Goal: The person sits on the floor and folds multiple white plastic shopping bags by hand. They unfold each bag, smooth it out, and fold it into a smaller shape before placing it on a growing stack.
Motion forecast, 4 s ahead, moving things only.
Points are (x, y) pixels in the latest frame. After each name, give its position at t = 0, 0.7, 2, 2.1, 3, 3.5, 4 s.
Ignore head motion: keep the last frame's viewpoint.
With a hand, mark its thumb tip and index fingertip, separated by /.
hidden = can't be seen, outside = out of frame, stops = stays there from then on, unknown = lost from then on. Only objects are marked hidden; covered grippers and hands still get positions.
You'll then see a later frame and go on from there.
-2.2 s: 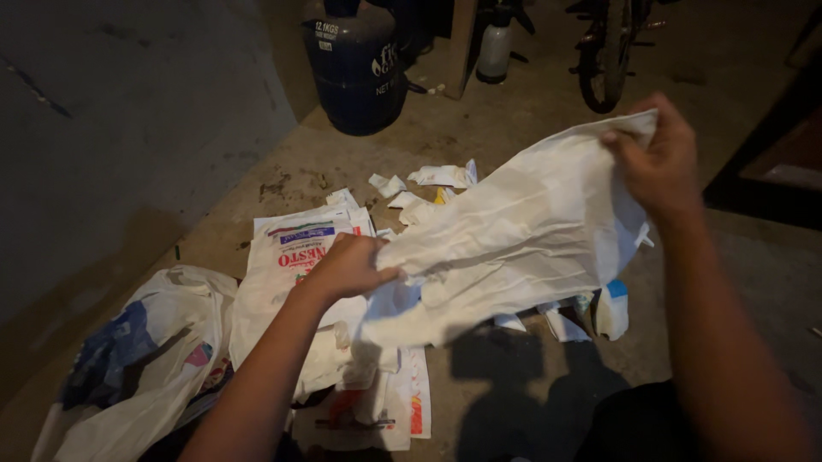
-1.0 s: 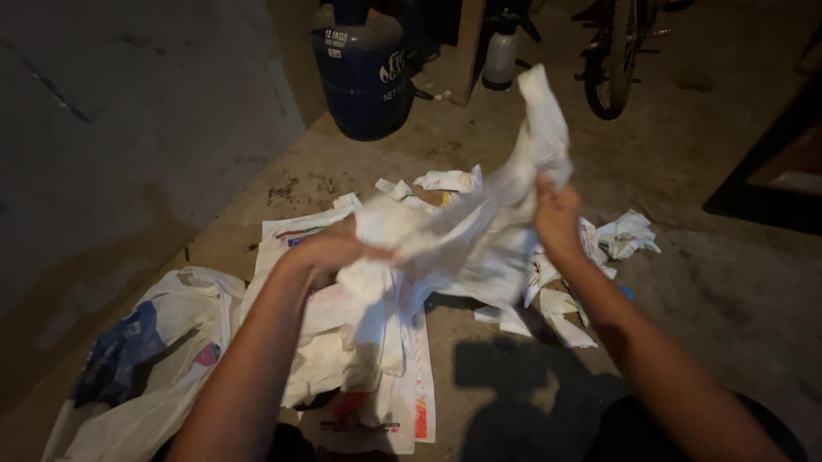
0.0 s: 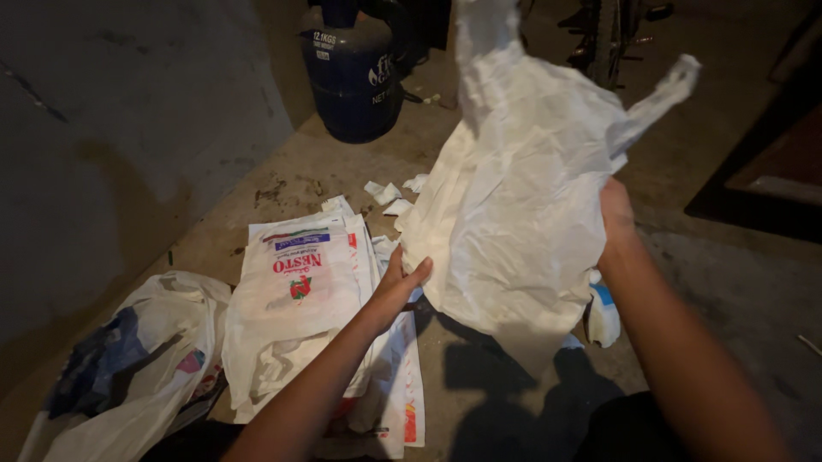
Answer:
plain white plastic bag: (520, 205) (456, 202) (462, 242) (458, 243) (418, 254) (408, 201) (326, 227)
left hand: (429, 265)/(403, 247) (343, 191)/(353, 189) (360, 269)/(344, 212) (342, 260)/(340, 222) (304, 198)/(301, 182) (316, 216)/(320, 235) (216, 193)/(207, 199)
right hand: (588, 169)/(561, 159) (575, 211)/(579, 202) (564, 195)/(560, 208) (564, 199)/(564, 208) (494, 190)/(491, 210) (512, 165)/(503, 188) (426, 222)/(428, 197)

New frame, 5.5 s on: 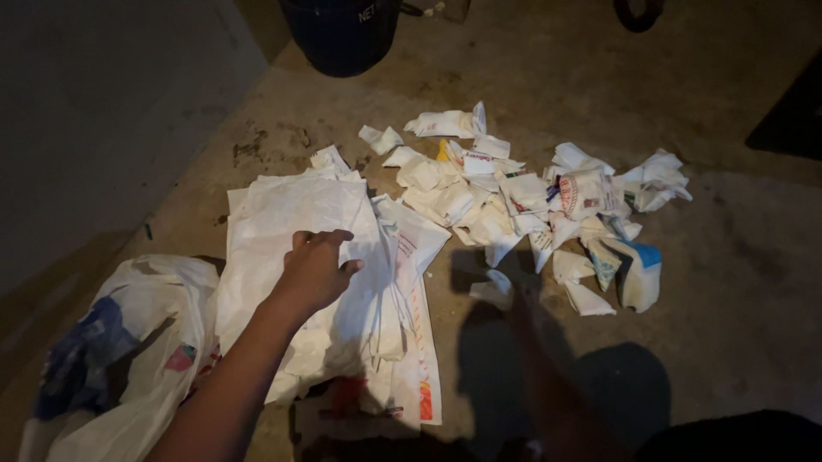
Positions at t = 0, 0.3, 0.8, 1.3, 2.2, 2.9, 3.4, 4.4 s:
folded white bag with red lettering: (488, 225) (483, 223) (467, 190) (463, 174) (460, 268) (477, 264) (481, 264) (442, 249)
left hand: (360, 267)/(349, 239) (380, 254)/(365, 226) (464, 237)/(443, 193) (406, 217)/(406, 194) (417, 216)/(445, 209) (445, 226)/(445, 210) (417, 219)/(398, 185) (430, 230)/(437, 216)
right hand: (501, 299)/(510, 278) (497, 228)/(498, 214) (487, 189)/(472, 203) (526, 162)/(480, 172) (443, 258)/(456, 224) (470, 231)/(468, 196) (464, 252)/(465, 208) (468, 248)/(459, 210)

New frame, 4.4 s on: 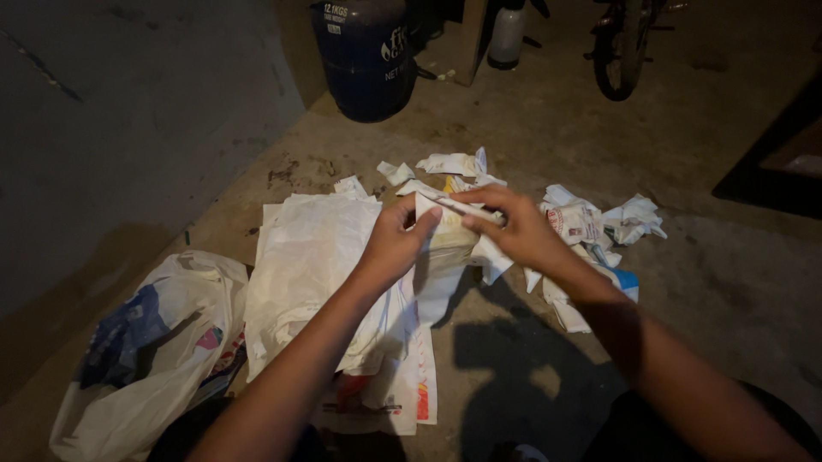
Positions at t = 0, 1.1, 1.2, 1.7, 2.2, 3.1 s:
folded white bag with red lettering: (446, 241) (452, 247) (454, 250) (486, 259) (464, 254) (468, 255)
left hand: (437, 212)/(443, 205) (435, 216)/(444, 230) (439, 207)/(447, 226) (464, 235)/(443, 184) (458, 222)/(444, 202) (442, 207)/(419, 192)
right hand: (465, 225)/(459, 199) (471, 220)/(466, 202) (473, 216)/(470, 205) (487, 198)/(477, 191) (471, 217)/(463, 224) (472, 220)/(483, 221)

